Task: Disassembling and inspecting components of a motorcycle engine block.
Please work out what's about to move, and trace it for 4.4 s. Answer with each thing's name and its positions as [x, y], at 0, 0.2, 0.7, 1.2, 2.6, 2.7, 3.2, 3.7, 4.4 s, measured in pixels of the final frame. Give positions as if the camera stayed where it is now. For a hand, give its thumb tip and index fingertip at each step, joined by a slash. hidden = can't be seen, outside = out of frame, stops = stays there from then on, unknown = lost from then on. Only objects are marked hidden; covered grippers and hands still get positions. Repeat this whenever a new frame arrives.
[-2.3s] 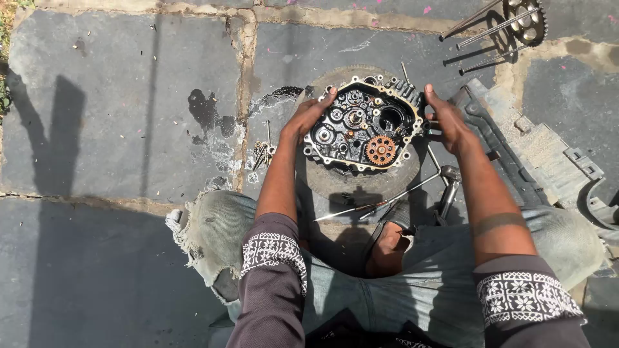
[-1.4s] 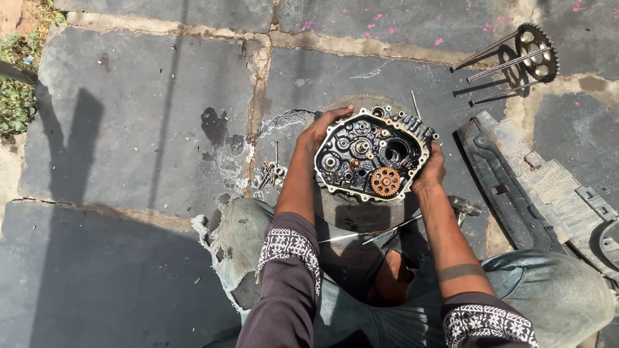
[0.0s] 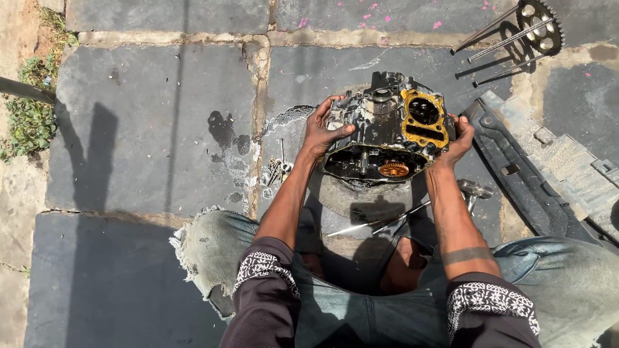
motorcycle engine crankcase: [385, 130] [383, 134] [383, 131] [387, 134] [381, 147] [381, 150] [376, 135] [375, 129] [374, 121]
left hand: [355, 132]/[345, 100] [356, 134]/[346, 104] [362, 131]/[347, 103] [356, 126]/[341, 111] [363, 95]/[351, 87] [379, 98]/[368, 87] [397, 125]/[369, 90] [369, 103]/[372, 89] [371, 103]/[377, 91]
right hand: [467, 121]/[450, 119] [462, 128]/[447, 127] [461, 114]/[438, 122] [463, 115]/[446, 123] [444, 95]/[446, 87] [449, 94]/[448, 85] [413, 101]/[409, 97] [414, 103]/[413, 100] [417, 103]/[419, 89]

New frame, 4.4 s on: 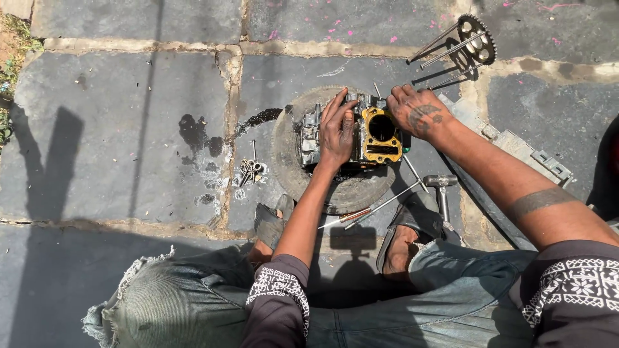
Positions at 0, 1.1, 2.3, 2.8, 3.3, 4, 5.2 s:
right hand: [396, 117]/[398, 102] [393, 117]/[397, 115] [413, 122]/[407, 113] [405, 134]/[404, 129] [413, 147]/[409, 141] [416, 139]/[407, 134] [404, 151]/[408, 149]

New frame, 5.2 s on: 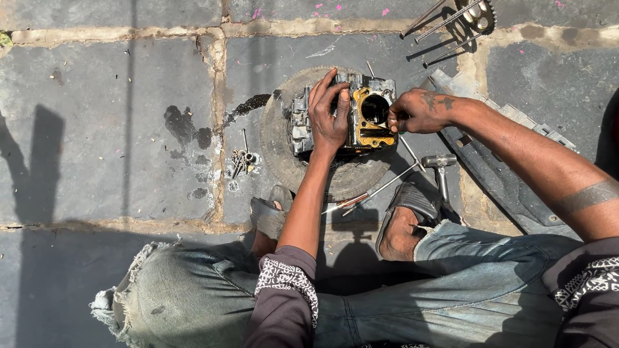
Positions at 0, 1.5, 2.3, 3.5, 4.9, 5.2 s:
forked yellow gasket fragment: [375, 130] [375, 130] [375, 128] [380, 59] hidden hidden
right hand: [395, 131]/[399, 129] [458, 92]/[461, 87] [370, 127]/[386, 132] [401, 68]/[394, 67] [393, 145]/[387, 137] [399, 146]/[392, 138]

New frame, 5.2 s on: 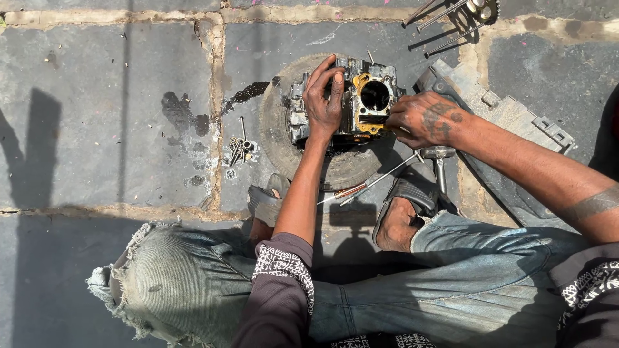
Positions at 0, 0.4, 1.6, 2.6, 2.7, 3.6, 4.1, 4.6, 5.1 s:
motorcycle engine crankcase: [344, 102] [342, 102] [343, 102] [341, 102] [347, 102] [355, 99] [359, 98] [369, 106] [360, 104]
steel T-handle socket wrench: [392, 171] [392, 171] [392, 171] [392, 171] [392, 171] [403, 158] [403, 156] [495, 97] [478, 123]
left hand: [340, 76]/[343, 71] [343, 76]/[344, 72] [344, 75]/[345, 70] [358, 77]/[343, 65] [368, 76]/[351, 64] [407, 129]/[403, 105] [418, 133]/[400, 107] [394, 107]/[378, 61] [387, 104]/[375, 64]
right hand: [399, 133]/[392, 125] [395, 134]/[393, 125] [398, 114]/[402, 108] [413, 167]/[414, 168] [376, 190]/[372, 186] [401, 150]/[405, 159] [392, 157]/[398, 163] [509, 61]/[508, 62] [472, 105]/[463, 91]

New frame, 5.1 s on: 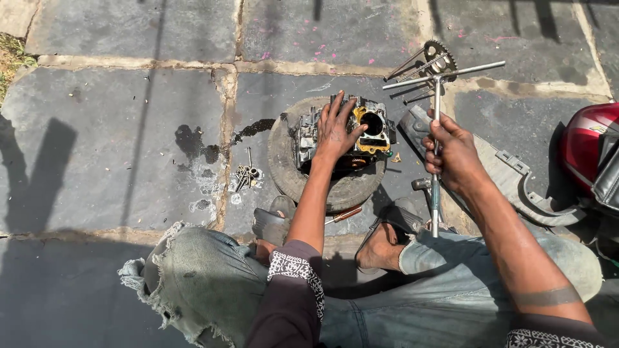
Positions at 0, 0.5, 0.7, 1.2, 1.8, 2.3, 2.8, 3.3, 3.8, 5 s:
steel T-handle socket wrench: [437, 126] [427, 137] [421, 133] [411, 103] [397, 106] [402, 105] [479, 95] [513, 109] [471, 116] [462, 105]
left hand: [366, 131]/[354, 99] [360, 140]/[344, 103] [360, 145]/[344, 104] [355, 153]/[348, 104] [351, 153]/[347, 100] [342, 163]/[341, 88] [351, 121]/[340, 112] [352, 114]/[350, 120] [352, 122]/[353, 118] [344, 122]/[345, 126]
right hand: [433, 123]/[425, 114] [406, 140]/[411, 122] [398, 145]/[400, 128] [398, 143]/[403, 122] [392, 148]/[395, 128] [399, 142]/[406, 121] [441, 123]/[448, 101] [452, 127]/[460, 103] [419, 134]/[424, 116] [413, 135]/[418, 118]

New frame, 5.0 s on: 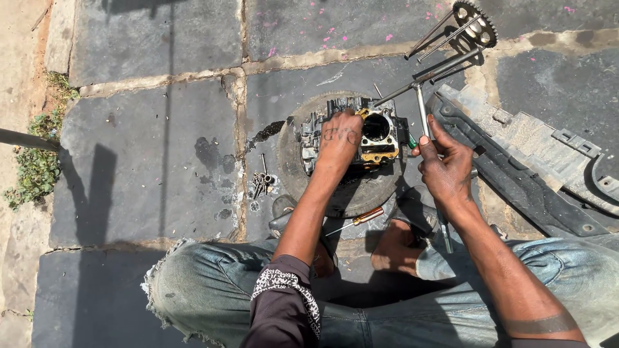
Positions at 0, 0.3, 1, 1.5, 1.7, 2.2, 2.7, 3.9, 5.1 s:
motorcycle engine crankcase: [350, 137] [350, 137] [350, 137] [350, 137] [350, 137] [350, 137] [354, 143] [343, 132] [337, 137]
steel T-handle socket wrench: [427, 138] [427, 138] [427, 141] [433, 147] [429, 146] [433, 146] [433, 151] [405, 163] [391, 169]
small yellow gasket fragment: [362, 113] [363, 112] [368, 110] [371, 110] hidden hidden hidden [267, 86] [267, 86]
left hand: [348, 125]/[350, 129] [373, 130]/[365, 130] [362, 126]/[363, 121] [364, 126]/[365, 118] [365, 123]/[364, 117] [361, 115]/[361, 111] [359, 109]/[360, 103] [328, 138]/[331, 131] [345, 168]/[339, 135]
right hand: [420, 140]/[428, 116] [420, 138]/[428, 113] [419, 144]/[427, 118] [425, 148]/[430, 124] [424, 146]/[429, 121] [427, 147]/[432, 123] [426, 153]/[433, 128] [404, 175]/[411, 151] [394, 182]/[396, 160]

